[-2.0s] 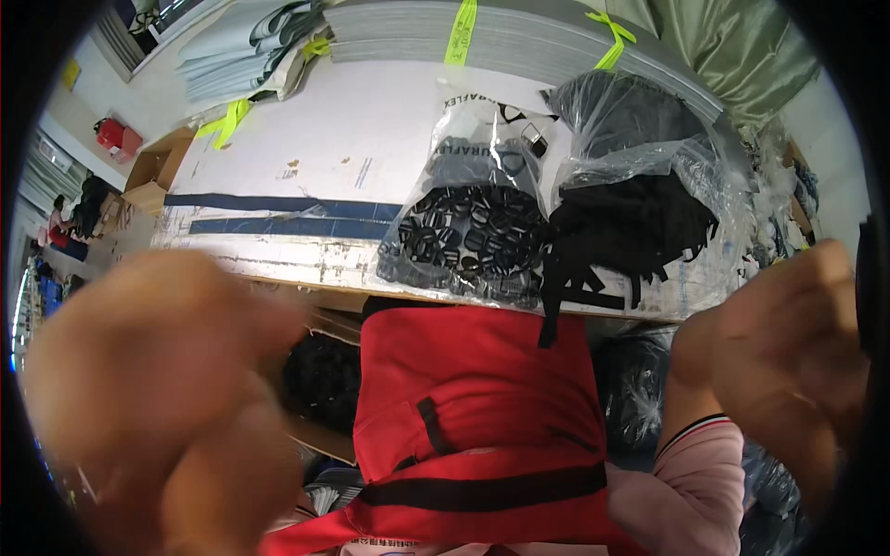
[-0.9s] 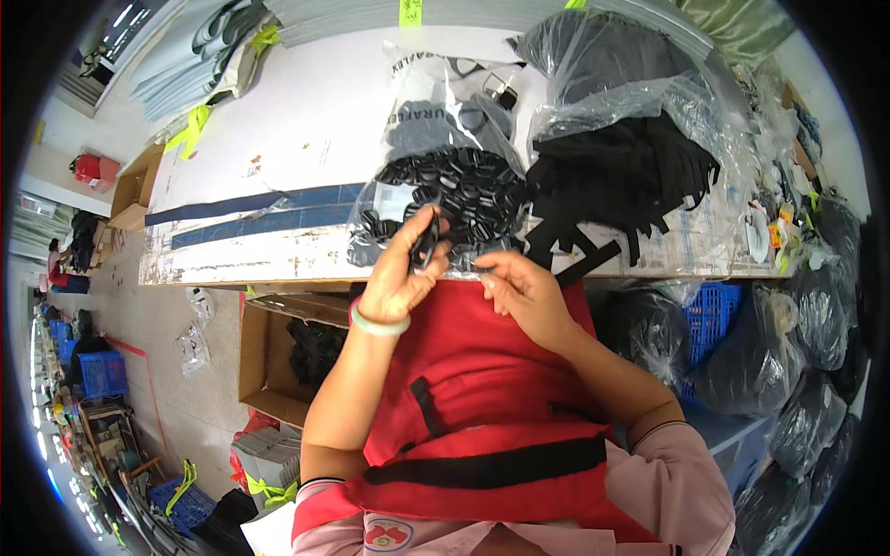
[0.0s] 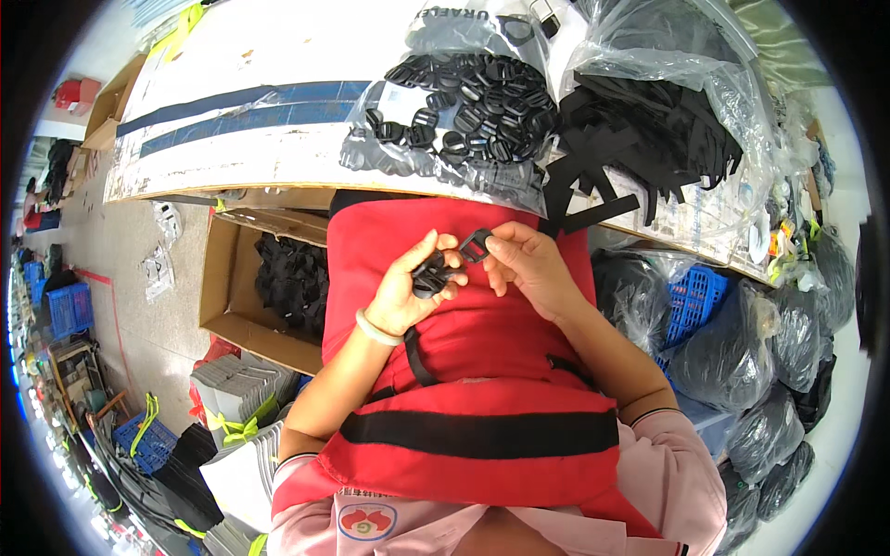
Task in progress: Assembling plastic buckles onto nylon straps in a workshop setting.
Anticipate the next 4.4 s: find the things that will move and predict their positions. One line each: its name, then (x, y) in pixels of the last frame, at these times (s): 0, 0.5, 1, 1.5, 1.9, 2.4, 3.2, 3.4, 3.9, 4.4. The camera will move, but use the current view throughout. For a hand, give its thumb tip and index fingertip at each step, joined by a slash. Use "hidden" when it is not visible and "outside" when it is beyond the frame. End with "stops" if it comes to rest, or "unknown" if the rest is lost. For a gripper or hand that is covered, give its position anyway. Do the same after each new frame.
black plastic buckle: (474, 246) (462, 258) (458, 265) (480, 276) (473, 272) (481, 274) (458, 245) (466, 249) (454, 245) (451, 249)
black nylon strap: hidden hidden hidden (551, 213) (507, 271) (477, 305) (495, 289) (494, 289) (475, 272) (474, 282)
left hand: (424, 231)/(448, 241) (431, 247)/(453, 252) (453, 268)/(458, 266) (475, 282)/(476, 276) (469, 272)/(476, 268) (471, 271)/(477, 272) (451, 263)/(449, 254) (455, 268)/(451, 256) (445, 264)/(441, 253) (446, 272)/(441, 259)
right hand: (493, 244)/(486, 249) (479, 260)/(471, 265) (569, 247)/(567, 231) (550, 250)/(553, 243) (520, 272)/(519, 273) (488, 300)/(487, 294) (488, 262)/(487, 276) (485, 261)/(482, 278) (477, 254)/(478, 222) (466, 254)/(461, 232)

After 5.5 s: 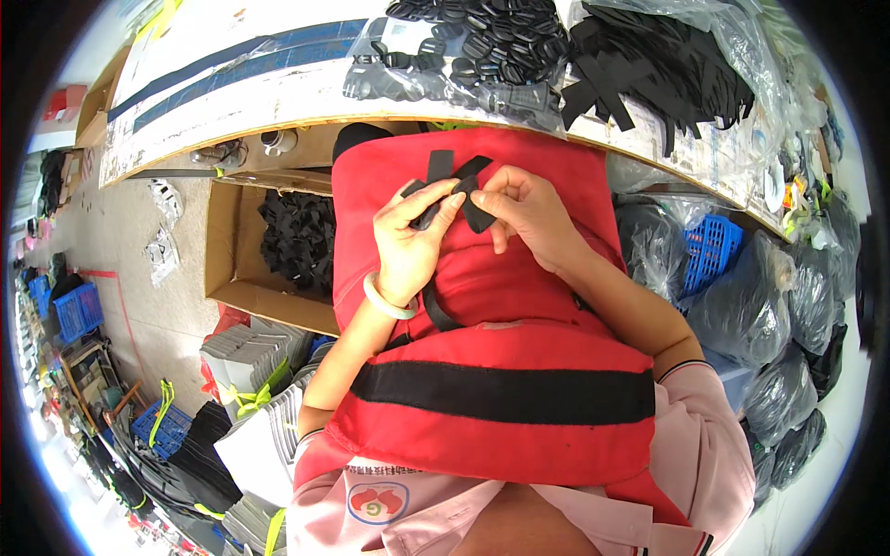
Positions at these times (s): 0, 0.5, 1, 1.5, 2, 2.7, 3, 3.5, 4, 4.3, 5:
handful of black plastic buckles: (424, 215) (419, 251) (416, 280) (412, 282) (419, 286) (407, 273) (401, 259) (406, 255) (397, 232) (393, 232) (398, 221)
black plastic buckle: (466, 186) (465, 226) (460, 241) (452, 239) (454, 246) hidden hidden hidden hidden hidden hidden
black nylon strap: (476, 206) (464, 237) (454, 243) (444, 236) (450, 241) hidden hidden hidden hidden hidden hidden
black nylon strap: (439, 167) (439, 167) (439, 167) (439, 167) (439, 167) (439, 167) (428, 154) (434, 206) (443, 229) (442, 241) (425, 212)
black plastic buckle: hidden hidden hidden hidden hidden hidden hidden (423, 214) (424, 194) stops
left hand: (462, 202)/(456, 185) (457, 239)/(456, 221) (454, 267)/(456, 250) (446, 264)/(444, 250) (448, 271)/(447, 256) (419, 248)/(426, 240) (410, 228)/(415, 214) (428, 229)/(428, 213) (423, 212)/(425, 199) (423, 211)/(418, 196) (411, 212)/(410, 189)
right hand: (481, 191)/(486, 202) (479, 213)/(472, 222) (470, 220)/(464, 226) (473, 230)/(470, 227) (466, 220)/(464, 221) (394, 179)/(385, 148) (443, 154)/(441, 166) (437, 203)/(435, 211) (447, 192)/(444, 208) (452, 186)/(444, 199) (443, 174)/(430, 187)

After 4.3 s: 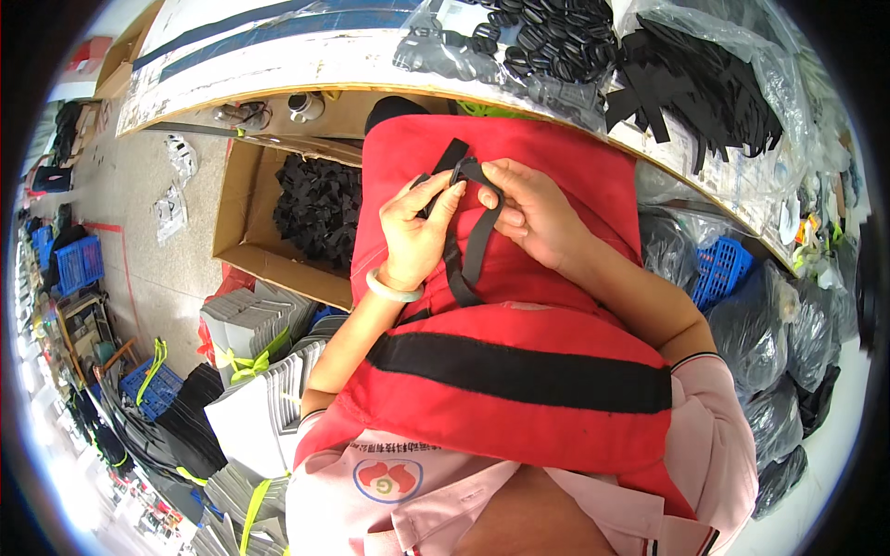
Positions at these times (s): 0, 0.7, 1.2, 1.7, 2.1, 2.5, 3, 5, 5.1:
handful of black plastic buckles: (427, 207) (434, 197) (439, 189) (433, 189) (432, 200) (431, 211) (436, 247) hidden hidden
black nylon strap: (485, 220) (480, 185) (476, 169) (478, 175) (471, 199) (473, 198) (342, 157) hidden hidden
black plastic buckle: (464, 171) (466, 167) (454, 155) (469, 160) (476, 202) (479, 216) hidden hidden hidden
black nylon strap: (451, 156) (451, 156) (451, 156) (451, 156) (451, 156) (451, 156) hidden (467, 177) (468, 174)
left hand: (460, 190)/(456, 174) (448, 189)/(450, 167) (444, 155)/(454, 152) (464, 173)/(467, 158) (466, 213)/(469, 197) (471, 228)/(474, 212) (438, 216)/(446, 204) (453, 185)/(454, 168) (455, 185)/(455, 170)
right hand: (494, 169)/(484, 180) (486, 156)/(470, 167) (484, 169)/(481, 166) (482, 164)/(488, 173) (486, 181)/(479, 189) (488, 171)/(481, 176) (398, 141)/(388, 109) (479, 155)/(468, 161) (478, 154)/(467, 160)

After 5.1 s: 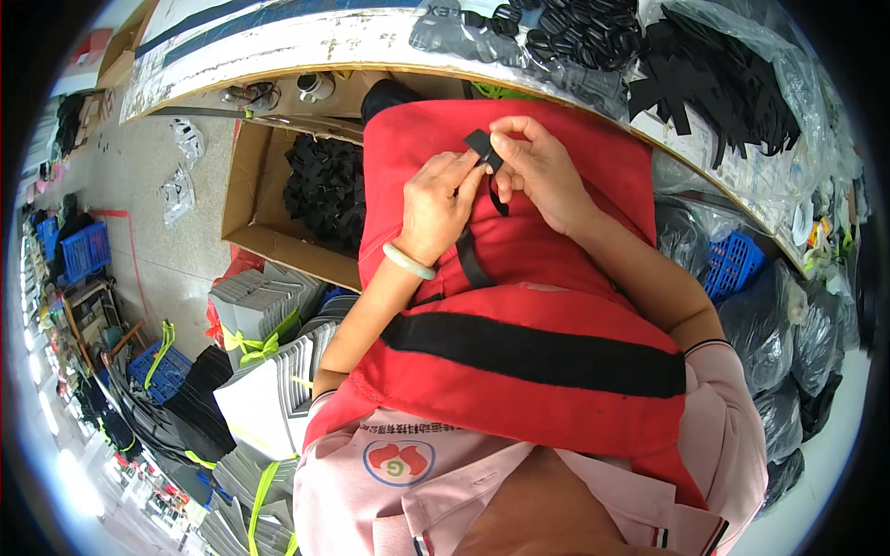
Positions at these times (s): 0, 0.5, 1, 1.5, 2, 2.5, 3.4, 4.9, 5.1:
handful of black plastic buckles: hidden (459, 183) (448, 192) (437, 202) (279, 238) (451, 204) (467, 201) (472, 191) (472, 187)
black plastic buckle: (477, 153) (473, 140) (489, 160) (492, 185) hidden hidden hidden hidden hidden
black plastic buckle: hidden hidden hidden hidden hidden (465, 168) (495, 159) (501, 158) (493, 150)
black nylon strap: hidden hidden hidden hidden hidden hidden (545, 171) (507, 156) (514, 166)
left hand: (476, 168)/(476, 153) (470, 146)/(475, 141) (481, 171)/(485, 156) (478, 195)/(485, 183) (270, 210)/(276, 196) (463, 169)/(469, 163) (483, 166)/(498, 166) (482, 154)/(494, 153) (482, 147)/(490, 141)
right hand: (500, 139)/(488, 144) (514, 146)/(511, 149) (511, 143)/(504, 153) (496, 150)/(498, 146) (606, 105)/(605, 97) (677, 90)/(681, 81) (526, 154)/(519, 154) (516, 155)/(509, 150) (524, 150)/(522, 155)

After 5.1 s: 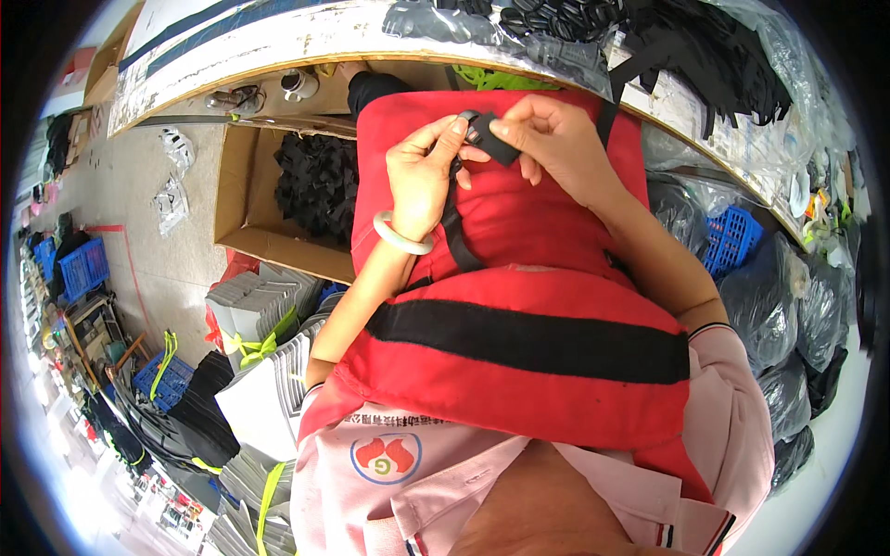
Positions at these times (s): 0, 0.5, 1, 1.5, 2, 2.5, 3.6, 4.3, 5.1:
handful of black plastic buckles: (455, 167) (388, 186) (334, 205) (292, 222) (447, 189) hidden hidden hidden hidden
black plastic buckle: (474, 128) (489, 141) (491, 168) hidden hidden hidden hidden hidden hidden
black nylon strap: (496, 142) (491, 156) (486, 159) hidden hidden hidden hidden hidden hidden
black plastic buckle: hidden hidden hidden hidden (470, 145) (471, 144) (478, 139) (478, 134) (495, 174)
black nylon strap: (608, 114) (608, 114) (608, 114) (608, 114) (572, 135) (498, 156) (496, 161) (488, 149) (489, 152)
left hand: (462, 125)/(471, 119) (480, 157)/(484, 139) (472, 179)/(483, 168) (278, 196)/(286, 183) (461, 145)/(477, 159) (472, 155)/(476, 141) (469, 146)/(477, 139) (476, 143)/(473, 125) (483, 187)/(490, 173)
right hand: (504, 124)/(503, 129) (500, 130)/(491, 139) (489, 140)/(494, 133) (626, 114)/(631, 111) (583, 132)/(574, 119) (497, 146)/(484, 144) (495, 136)/(484, 134) (499, 137)/(500, 131) (499, 130)/(495, 131)

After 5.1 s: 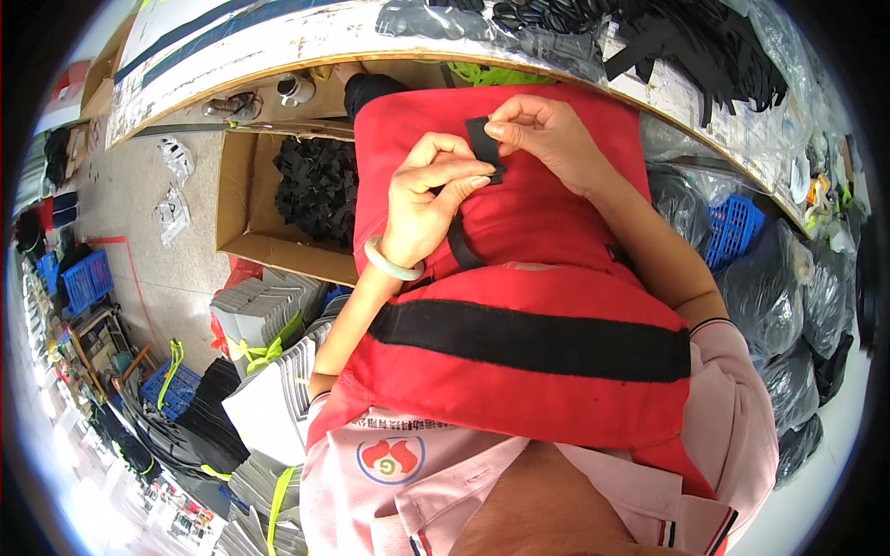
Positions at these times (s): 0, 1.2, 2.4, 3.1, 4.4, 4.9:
black plastic buckle: hidden (406, 157) (461, 155) (463, 141) (487, 170) (450, 201)
black nylon strap: hidden hidden (524, 184) (480, 164) (480, 150) (450, 173)
left hand: (481, 184)/(488, 169) (408, 166)/(410, 151) (444, 149)/(467, 142) (458, 149)/(462, 137) (473, 181)/(479, 169) (425, 202)/(432, 190)
right hand: (495, 126)/(491, 127) (653, 62)/(652, 49) (471, 144)/(456, 145) (482, 149)/(480, 145) (490, 130)/(486, 133) (485, 129)/(486, 135)

